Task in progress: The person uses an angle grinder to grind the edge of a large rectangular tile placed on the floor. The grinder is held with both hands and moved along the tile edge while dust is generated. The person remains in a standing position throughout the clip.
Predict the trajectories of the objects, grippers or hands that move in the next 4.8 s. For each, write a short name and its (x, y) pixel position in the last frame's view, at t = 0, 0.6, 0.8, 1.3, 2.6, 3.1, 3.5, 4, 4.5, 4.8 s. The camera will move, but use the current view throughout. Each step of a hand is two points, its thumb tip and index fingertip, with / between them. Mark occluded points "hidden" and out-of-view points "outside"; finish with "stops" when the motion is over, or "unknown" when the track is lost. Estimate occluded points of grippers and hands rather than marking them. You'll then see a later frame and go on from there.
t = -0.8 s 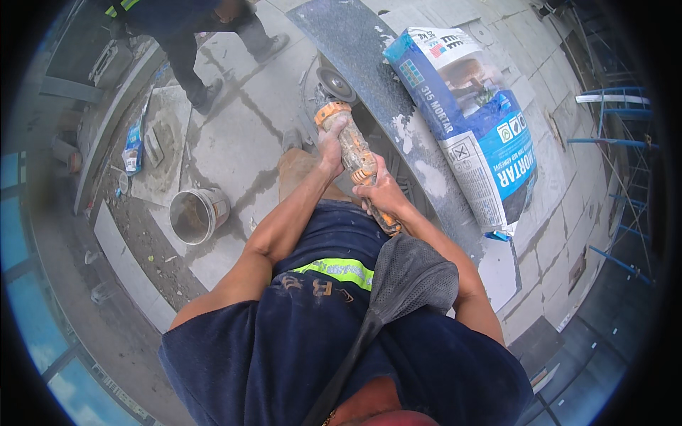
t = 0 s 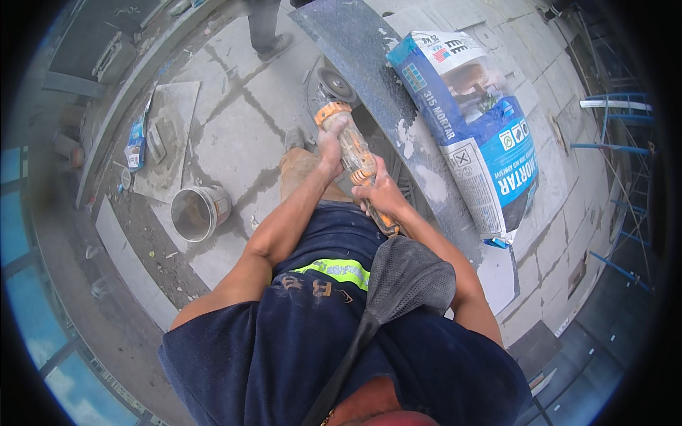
orange angle grinder: (350, 144) (341, 128) (343, 130) (351, 146) (352, 144) (319, 105) (278, 127) (275, 161) (259, 174) (291, 174)
left hand: (341, 119)/(339, 117) (329, 101)/(336, 104) (336, 104)/(338, 103) (342, 122)/(342, 120) (342, 119)/(341, 117) (301, 80)/(317, 83) (253, 106)/(275, 102) (252, 148)/(272, 141) (236, 162)/(256, 151) (261, 155)/(286, 146)
right hand: (354, 190)/(367, 155) (343, 168)/(356, 134) (346, 172)/(358, 139) (355, 192)/(369, 156) (355, 189)/(368, 153) (327, 144)/(340, 109) (306, 172)/(313, 119) (298, 200)/(299, 156) (272, 211)/(275, 172) (305, 220)/(311, 181)

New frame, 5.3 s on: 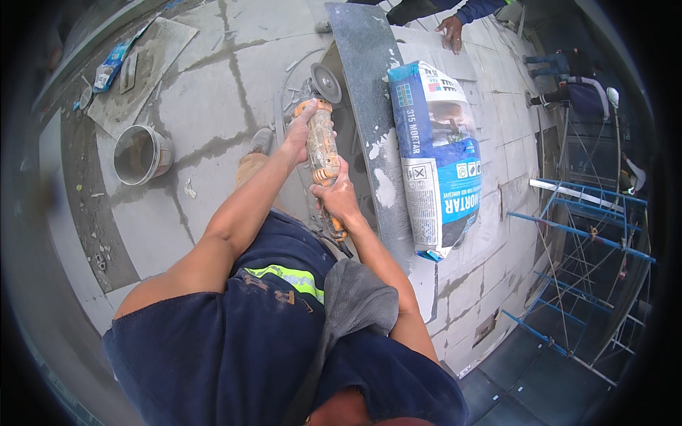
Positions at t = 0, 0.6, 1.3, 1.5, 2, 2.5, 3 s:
orange angle grinder: (322, 143) (326, 125) (328, 128) (327, 129) (325, 134) (323, 132) (324, 127)
left hand: (311, 99)/(327, 115) (317, 87)/(332, 102) (322, 91)/(333, 105) (322, 91)/(332, 104) (324, 95)/(331, 110) (322, 94)/(330, 108) (321, 89)/(332, 105)
right hand: (312, 188)/(333, 157) (314, 167)/(336, 140) (318, 169)/(340, 145) (313, 169)/(336, 146) (310, 173)/(333, 150) (307, 173)/(332, 150) (310, 168)/(333, 145)

